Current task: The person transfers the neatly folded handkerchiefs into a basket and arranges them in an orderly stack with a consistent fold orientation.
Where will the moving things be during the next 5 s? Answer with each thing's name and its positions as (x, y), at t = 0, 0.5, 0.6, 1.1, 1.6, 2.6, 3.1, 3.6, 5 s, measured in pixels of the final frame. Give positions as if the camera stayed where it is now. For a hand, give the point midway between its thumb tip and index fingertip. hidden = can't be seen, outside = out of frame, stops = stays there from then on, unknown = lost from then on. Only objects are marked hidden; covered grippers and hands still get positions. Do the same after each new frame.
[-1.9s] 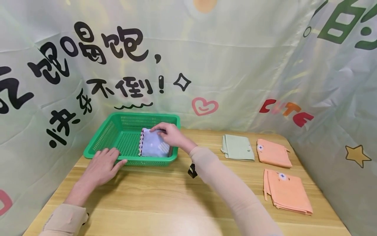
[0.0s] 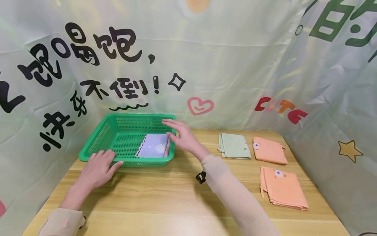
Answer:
right hand: (167, 128) (187, 128) (192, 128) (215, 130) (234, 135) (245, 146) (245, 148) (244, 148) (243, 140)

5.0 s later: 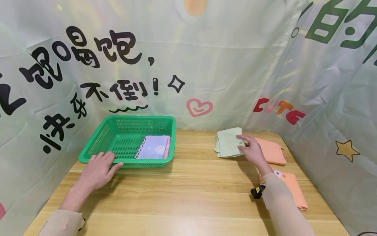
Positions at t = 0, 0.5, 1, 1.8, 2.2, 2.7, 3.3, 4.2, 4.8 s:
pale green folded handkerchief: (230, 143) (227, 139) (220, 133) (205, 124) (194, 120) (179, 119) (161, 122) (136, 138) (144, 145)
right hand: (242, 141) (237, 137) (231, 131) (215, 124) (205, 121) (190, 119) (172, 121) (144, 137) (151, 146)

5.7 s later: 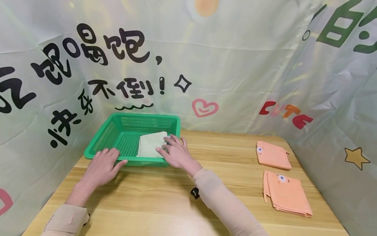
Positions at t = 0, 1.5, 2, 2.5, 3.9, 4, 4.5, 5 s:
right hand: (162, 149) (198, 139) (220, 139) (241, 143) (286, 168) (287, 171) (290, 179) (288, 181)

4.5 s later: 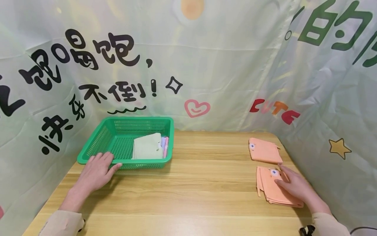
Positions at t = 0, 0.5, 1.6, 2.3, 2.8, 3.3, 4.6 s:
peach bear-face folded handkerchief: (279, 187) (279, 187) (263, 186) (248, 176) (236, 166) (224, 157) (197, 142)
right hand: (281, 173) (279, 175) (265, 170) (251, 161) (240, 153) (228, 145) (202, 129)

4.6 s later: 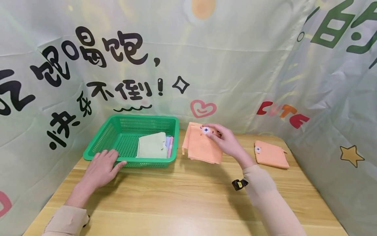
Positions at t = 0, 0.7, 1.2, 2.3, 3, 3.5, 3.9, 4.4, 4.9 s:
peach bear-face folded handkerchief: (203, 143) (184, 134) (167, 130) (127, 139) (117, 141) (125, 148) stops
right hand: (208, 130) (189, 120) (171, 117) (131, 126) (124, 129) (133, 129) (133, 126) (147, 122) (175, 124)

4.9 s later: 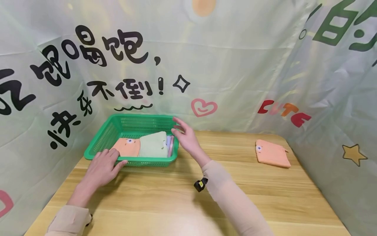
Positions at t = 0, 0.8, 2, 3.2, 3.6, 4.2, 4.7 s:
peach bear-face folded handkerchief: (273, 153) (273, 153) (273, 153) (274, 153) (273, 152) (255, 147) (244, 144)
right hand: (176, 123) (211, 127) (254, 143) (263, 154) (266, 155) (260, 149) (251, 144)

